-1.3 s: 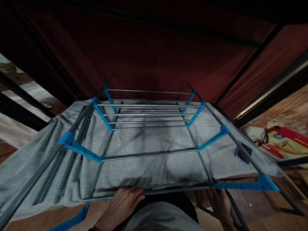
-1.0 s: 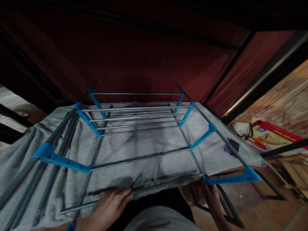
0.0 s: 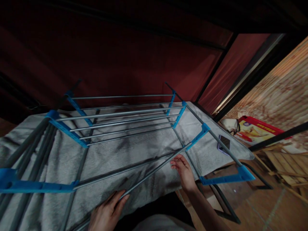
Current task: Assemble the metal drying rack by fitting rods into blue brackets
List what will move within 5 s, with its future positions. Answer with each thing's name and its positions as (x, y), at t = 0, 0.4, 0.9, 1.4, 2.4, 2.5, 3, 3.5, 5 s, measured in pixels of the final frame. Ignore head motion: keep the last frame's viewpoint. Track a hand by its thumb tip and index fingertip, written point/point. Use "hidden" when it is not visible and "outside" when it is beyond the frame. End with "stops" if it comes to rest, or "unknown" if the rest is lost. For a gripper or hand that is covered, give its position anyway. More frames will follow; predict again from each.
long silver metal rod: (137, 185) (137, 180) (144, 170) (143, 164) (138, 157) (138, 157) (137, 155) (137, 156) (142, 153)
left hand: (123, 198)/(126, 192) (125, 193)/(127, 187) (131, 184)/(131, 175) (129, 179)/(130, 171) (124, 170)/(128, 158) (125, 169)/(128, 157) (123, 164)/(129, 155) (125, 164)/(129, 156) (109, 170)/(115, 159)
right hand: (177, 159)/(176, 158) (179, 152)/(178, 151) (186, 144)/(185, 144) (188, 141)/(186, 139) (198, 143)/(195, 140) (210, 140)/(207, 132) (210, 131)/(208, 126) (210, 132)/(208, 126) (174, 151)/(170, 143)

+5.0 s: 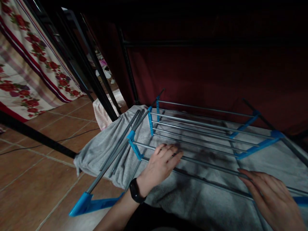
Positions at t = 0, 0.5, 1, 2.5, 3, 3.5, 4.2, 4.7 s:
long silver metal rod: (202, 164) (199, 162) (197, 160) (196, 162) (199, 160) (197, 156) stops
left hand: (174, 161)/(181, 155) (138, 144)/(135, 140) (136, 141)/(137, 140) (133, 143)/(138, 142) (135, 142)/(140, 140) (169, 161)/(171, 153) (179, 155)/(186, 148) (176, 154)/(185, 146)
right hand: (245, 187)/(240, 173) (246, 187)/(241, 175) (246, 188)/(240, 173) (242, 187)/(235, 172) (243, 178)/(238, 167) (243, 173)/(238, 164) outside outside

